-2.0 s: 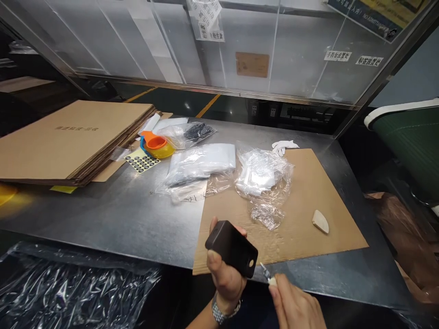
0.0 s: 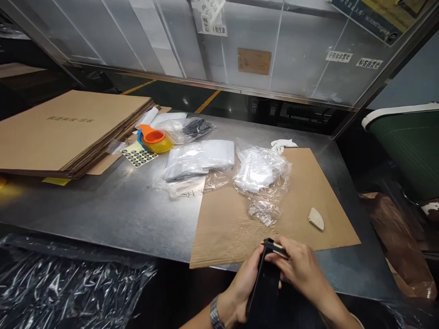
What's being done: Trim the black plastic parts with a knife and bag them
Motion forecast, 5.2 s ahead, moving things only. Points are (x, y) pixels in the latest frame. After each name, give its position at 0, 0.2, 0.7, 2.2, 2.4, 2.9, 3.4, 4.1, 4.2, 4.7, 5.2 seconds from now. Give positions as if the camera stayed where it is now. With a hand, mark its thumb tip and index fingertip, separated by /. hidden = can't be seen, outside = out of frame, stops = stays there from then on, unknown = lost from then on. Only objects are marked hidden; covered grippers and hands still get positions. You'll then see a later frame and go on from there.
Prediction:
black plastic housing: (265, 285) (265, 286) (265, 289) (260, 273) (257, 269) (263, 276) (264, 260) (271, 278) stops
white-handled utility knife: (281, 251) (284, 248) (284, 250) (279, 278) (289, 281) (302, 248) (306, 282) (287, 267) (286, 270) (283, 271) (283, 266)
left hand: (262, 242)/(279, 271) (263, 244)/(283, 285) (264, 248)/(284, 291) (256, 237)/(269, 244) (256, 235)/(276, 259) (260, 234)/(282, 257) (255, 243)/(257, 233) (266, 263)/(262, 247) (266, 264)/(261, 249) (267, 266)/(260, 252) (267, 267)/(259, 252)
right hand: (268, 255)/(272, 254) (273, 246)/(270, 249) (273, 251)/(278, 260) (266, 299)/(266, 252) (279, 296)/(272, 254) (287, 248)/(280, 247) (307, 297)/(288, 262) (290, 276)/(281, 263) (289, 277)/(280, 262) (288, 278)/(278, 262) (288, 272)/(279, 258)

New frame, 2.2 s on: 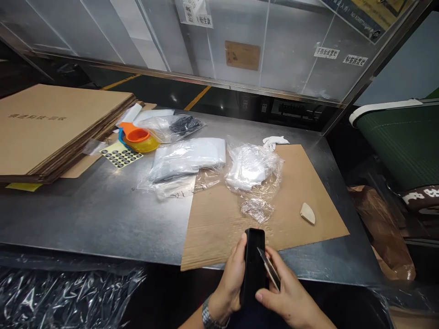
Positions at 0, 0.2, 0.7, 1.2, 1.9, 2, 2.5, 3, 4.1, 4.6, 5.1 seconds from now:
black plastic housing: (253, 270) (250, 266) (257, 272) (254, 257) (262, 274) (261, 274) (262, 272) (261, 271) (263, 274) (263, 276) (259, 275)
white-handled utility knife: (272, 273) (280, 275) (294, 242) (297, 275) (278, 261) (277, 264) (274, 265) (275, 260) (272, 262) (273, 258) (278, 251)
left hand: (248, 234)/(261, 240) (248, 233)/(268, 254) (252, 232)/(273, 253) (246, 240)/(249, 231) (257, 259)/(254, 244) (258, 260)/(253, 245) (258, 262)/(252, 249) (259, 264)/(251, 249) (259, 266)/(253, 253) stops
right hand: (258, 295)/(258, 249) (270, 291)/(264, 250) (278, 243)/(272, 242) (298, 290)/(279, 257) (281, 271)/(272, 259) (280, 272)/(272, 258) (279, 272)/(270, 257) (279, 267)/(271, 254) (276, 271)/(268, 251) (276, 267)/(269, 250) (264, 257)/(263, 255)

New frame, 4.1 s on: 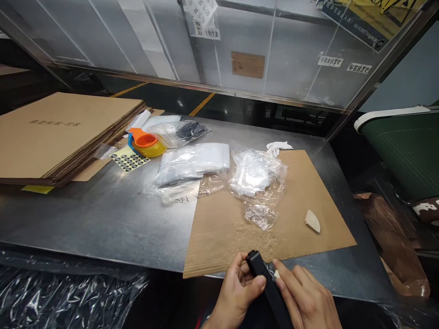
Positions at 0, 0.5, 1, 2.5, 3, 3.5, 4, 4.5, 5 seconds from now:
black plastic housing: (268, 289) (269, 291) (265, 289) (214, 223) (214, 223) (214, 223) (214, 223) (231, 244) (232, 287)
white-handled utility knife: (277, 274) (277, 269) (283, 262) (285, 234) stops
small clear plastic bag: hidden hidden hidden hidden (259, 182) (262, 182) (256, 188) (206, 217) (229, 235)
right hand: (281, 283)/(272, 262) (281, 279)/(273, 260) (268, 268)/(267, 265) (256, 187)/(257, 183) (259, 182)/(260, 181) (264, 179)/(266, 182) (266, 191)/(265, 196) (244, 229)/(248, 228) (250, 279)/(251, 283)

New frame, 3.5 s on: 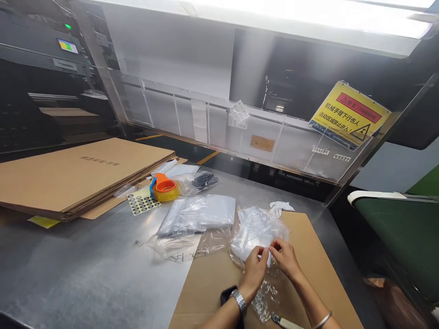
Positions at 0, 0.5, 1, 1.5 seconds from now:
black plastic housing: (228, 296) (228, 296) outside outside
small clear plastic bag: (265, 249) (261, 256) (205, 290) (222, 324)
left hand: (266, 249)/(268, 252) (260, 270)/(261, 257) (189, 293)/(197, 279) outside
right hand: (267, 244)/(269, 249) (270, 263)/(269, 269) (242, 315)/(246, 315) outside

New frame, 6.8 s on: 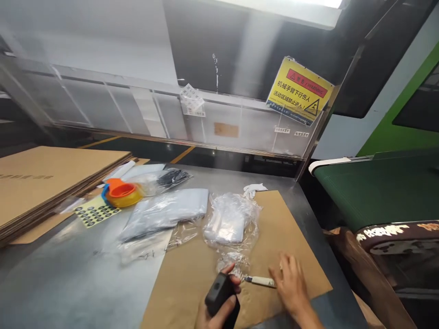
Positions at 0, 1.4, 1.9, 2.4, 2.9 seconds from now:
black plastic housing: (222, 300) outside outside outside outside
beige wedge-shaped sponge: (282, 267) (259, 323) (224, 327) outside outside
left hand: (235, 300)/(233, 271) (201, 288)/(223, 280) (214, 308)/outside (210, 292)/(223, 292) (201, 300)/(209, 308)
right hand: (269, 273)/(274, 261) outside/(253, 307) outside/(213, 322) outside outside

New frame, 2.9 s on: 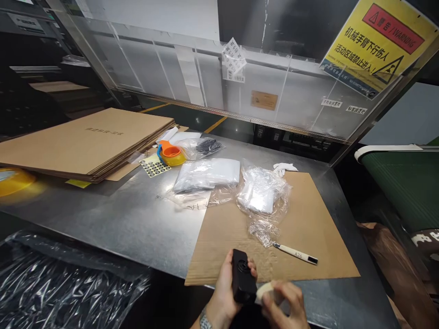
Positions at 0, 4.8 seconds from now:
black plastic housing: (243, 276) (213, 265)
beige wedge-shaped sponge: (266, 292) (302, 234)
left hand: (240, 250)/(248, 258) (182, 272)/(189, 240)

